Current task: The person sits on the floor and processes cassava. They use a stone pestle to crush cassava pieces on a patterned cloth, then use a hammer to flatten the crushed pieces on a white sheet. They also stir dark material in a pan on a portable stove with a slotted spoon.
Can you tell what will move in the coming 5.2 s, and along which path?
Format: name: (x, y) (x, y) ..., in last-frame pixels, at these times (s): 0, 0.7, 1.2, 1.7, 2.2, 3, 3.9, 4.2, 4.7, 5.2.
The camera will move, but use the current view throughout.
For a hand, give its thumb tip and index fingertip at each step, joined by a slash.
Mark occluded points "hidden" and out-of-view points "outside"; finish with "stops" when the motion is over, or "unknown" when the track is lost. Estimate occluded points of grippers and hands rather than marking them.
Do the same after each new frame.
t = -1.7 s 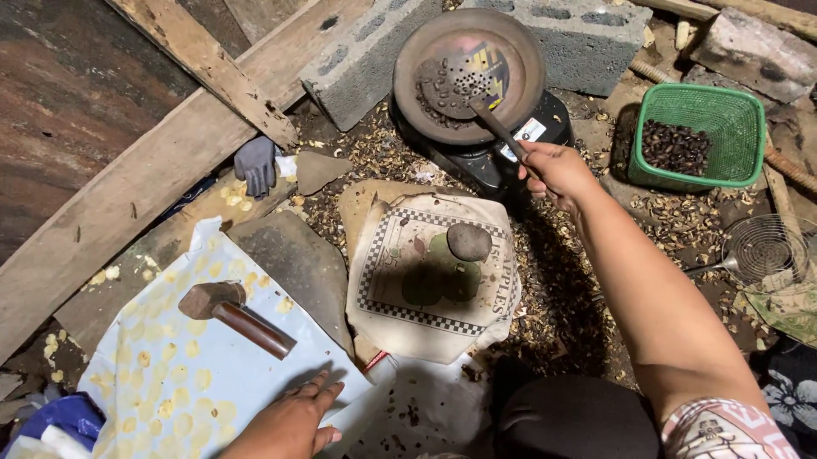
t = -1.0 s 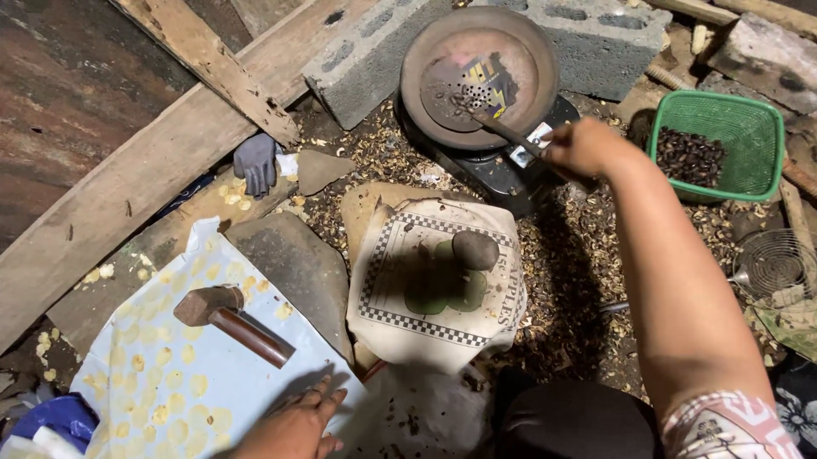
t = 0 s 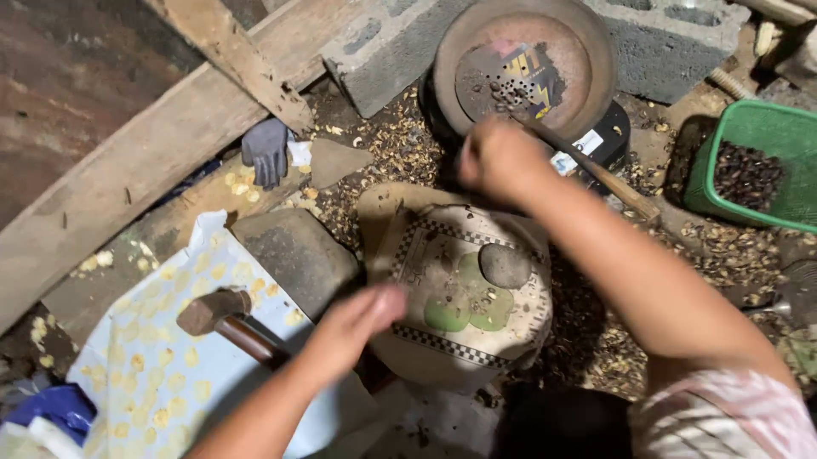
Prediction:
round grey stone pestle: (504, 265) (476, 254) (408, 266) (424, 260) (426, 257) (447, 251) hidden hidden (461, 264) (461, 264)
small roasted seeds: hidden (425, 244) (418, 261) (410, 281) (407, 273) (408, 269) (430, 267) (435, 278) (443, 302) (444, 306)
left hand: (381, 308)/(394, 287) (409, 279)/(419, 269) (392, 271)/(395, 252) (416, 285)/(405, 267) (408, 278)/(404, 261) (414, 274)/(406, 267) (427, 272)/(428, 260) (438, 286)/(434, 271) (441, 309)/(438, 299) (439, 307)/(446, 298)
right hand: (474, 160)/(478, 158) (478, 240)/(476, 225) (416, 279)/(412, 244) (426, 270)/(437, 247) (430, 276)/(439, 251) (449, 276)/(442, 241) (431, 261)/(435, 276) (429, 278)/(435, 290) (445, 288)/(457, 306) (449, 320)/(447, 306)

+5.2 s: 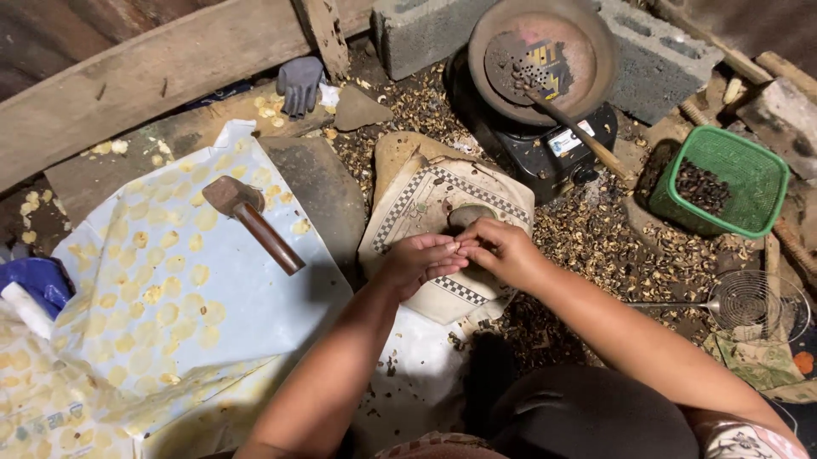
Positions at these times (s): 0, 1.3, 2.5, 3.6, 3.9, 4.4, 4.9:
hammer with brown handle: (249, 217) (249, 217) (288, 267) (260, 192) (290, 241) (258, 189) (282, 230)
left hand: (452, 245)/(456, 243) (453, 245)/(454, 240) (221, 266)/(219, 259) (244, 276)/(231, 265) stops
right hand: (463, 253)/(463, 240) (459, 245)/(458, 237) (293, 282)/(319, 267) (266, 223)/(291, 218) (290, 253)/(314, 239) (259, 224)/(278, 209) (279, 248)/(309, 238)

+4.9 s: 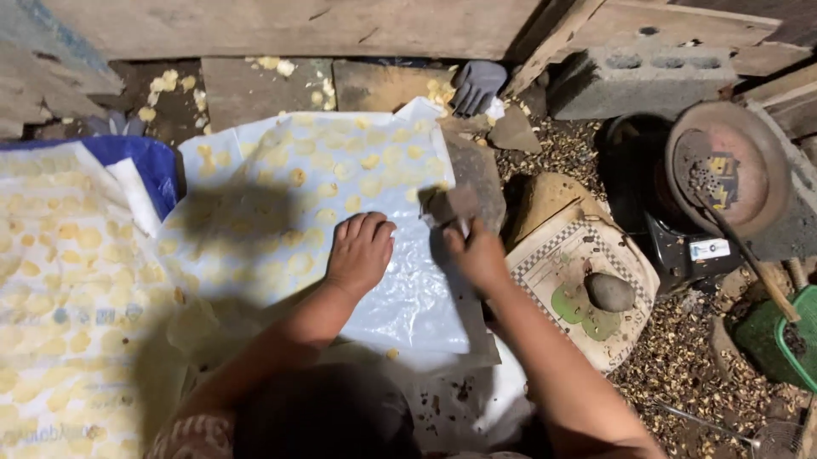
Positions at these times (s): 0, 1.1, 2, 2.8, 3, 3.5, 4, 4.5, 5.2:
hammer with brown handle: (456, 214) (428, 248) (428, 248) (469, 193) (539, 151) (453, 200) (453, 203) (458, 220) (450, 192)
left hand: (395, 239)/(394, 225) (380, 234)/(380, 207) (393, 229)/(389, 203) (370, 231)/(378, 200) (367, 232)/(376, 198) (369, 233)/(378, 197) (369, 236)/(379, 197) (315, 225)/(274, 192) (316, 226)/(277, 192)
right hand: (449, 231)/(469, 233) (452, 233)/(457, 237) (443, 216)/(449, 211) (454, 210)/(475, 207) (496, 187)/(512, 192) (442, 216)/(464, 213) (451, 221)/(475, 222) (449, 230)/(468, 235) (453, 208)/(475, 207)

